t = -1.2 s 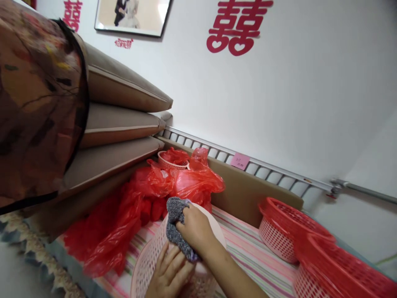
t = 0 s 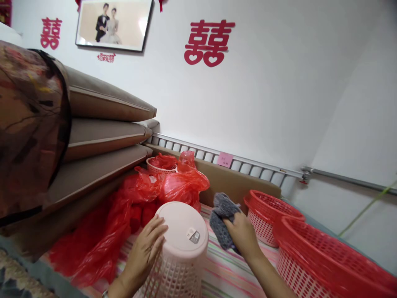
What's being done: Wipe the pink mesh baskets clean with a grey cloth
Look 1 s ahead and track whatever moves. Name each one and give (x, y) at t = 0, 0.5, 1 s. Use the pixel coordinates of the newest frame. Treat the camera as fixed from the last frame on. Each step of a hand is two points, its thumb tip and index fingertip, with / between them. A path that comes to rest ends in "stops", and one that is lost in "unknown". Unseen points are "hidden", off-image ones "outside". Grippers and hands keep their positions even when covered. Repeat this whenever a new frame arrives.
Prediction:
grey cloth: (223, 219) (184, 207) (213, 244)
left hand: (163, 238)/(168, 228) (167, 249)/(168, 226) (167, 250)/(168, 227)
right hand: (225, 216)/(223, 213) (183, 202)/(183, 200) (211, 233)/(205, 228)

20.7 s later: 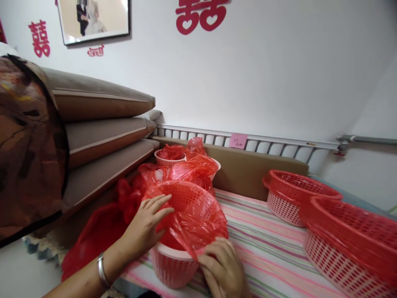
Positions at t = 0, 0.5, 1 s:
red plastic bag: (189, 217) (182, 219) (184, 224)
left hand: (164, 221)/(175, 212) (137, 221)/(143, 217) (139, 244)/(144, 246)
right hand: (210, 258)/(200, 257) (202, 259)/(192, 258) unknown

